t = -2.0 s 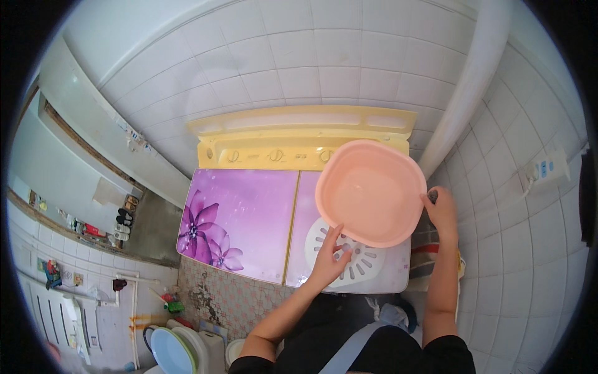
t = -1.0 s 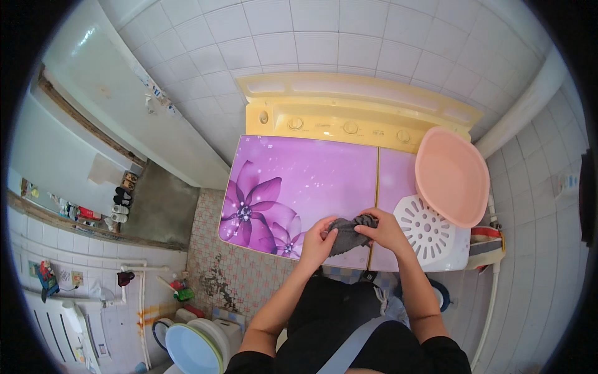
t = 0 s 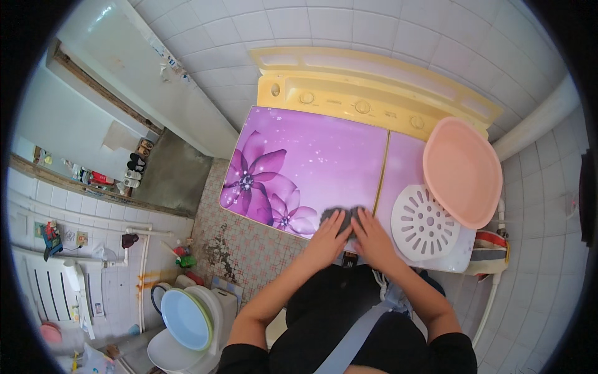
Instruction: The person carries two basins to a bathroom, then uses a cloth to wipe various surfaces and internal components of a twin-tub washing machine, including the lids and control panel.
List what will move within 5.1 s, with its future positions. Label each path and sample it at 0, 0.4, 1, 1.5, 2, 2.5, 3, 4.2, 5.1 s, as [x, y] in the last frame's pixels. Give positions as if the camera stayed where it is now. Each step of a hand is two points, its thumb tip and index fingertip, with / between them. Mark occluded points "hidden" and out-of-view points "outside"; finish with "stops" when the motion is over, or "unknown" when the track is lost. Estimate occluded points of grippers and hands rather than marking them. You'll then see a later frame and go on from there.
dark gray cloth: [343, 221] [335, 207] [332, 221] [289, 220] [324, 230] [318, 225] [341, 213] [357, 201] [361, 155]
left hand: [344, 243]/[351, 224] [338, 232]/[343, 219] [331, 236]/[333, 219] [288, 236]/[291, 221] [323, 247]/[324, 230] [318, 240]/[319, 221] [340, 227]/[344, 207] [356, 218]/[359, 195] [358, 174]/[363, 154]
right hand: [354, 243]/[353, 219] [344, 232]/[341, 211] [345, 236]/[339, 220] [308, 236]/[296, 222] [340, 247]/[328, 232] [334, 239]/[325, 223] [354, 229]/[350, 211] [367, 217]/[364, 199] [367, 176]/[368, 158]

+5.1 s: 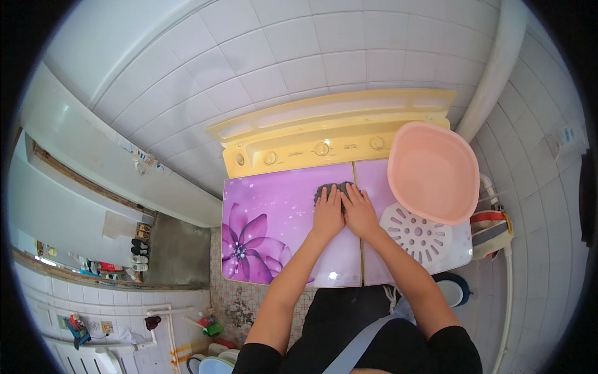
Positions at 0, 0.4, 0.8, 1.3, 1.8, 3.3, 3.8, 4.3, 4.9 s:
dark gray cloth: [336, 194] [341, 194] [339, 178] [303, 176] [334, 172] [305, 183] [294, 182] [289, 204] [281, 220]
left hand: [339, 213]/[338, 193] [342, 212]/[342, 192] [343, 193]/[340, 175] [307, 189]/[303, 171] [336, 187]/[333, 168] [310, 201]/[306, 181] [302, 199]/[295, 180] [297, 223]/[289, 202] [287, 238]/[279, 217]
right hand: [347, 212]/[344, 194] [349, 211]/[348, 195] [347, 191]/[346, 177] [313, 186]/[309, 172] [343, 185]/[340, 169] [312, 199]/[313, 181] [304, 198]/[302, 182] [300, 221]/[296, 204] [291, 237]/[285, 219]

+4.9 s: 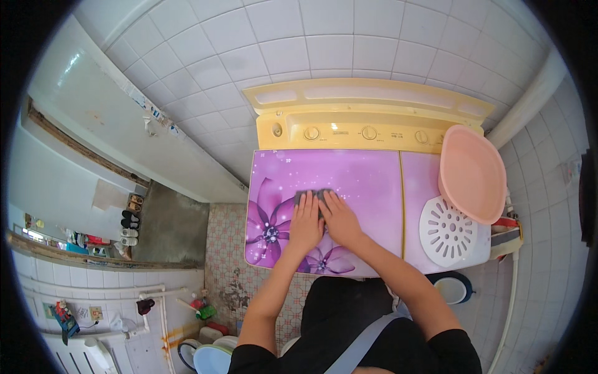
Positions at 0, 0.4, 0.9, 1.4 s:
dark gray cloth: [316, 201] [322, 233] [316, 232] [309, 236]
left hand: [320, 221]/[315, 198] [327, 251]/[322, 228] [325, 250]/[315, 229] [322, 251]/[307, 233]
right hand: [325, 220]/[320, 201] [334, 249]/[329, 231] [331, 247]/[323, 231] [326, 248]/[315, 234]

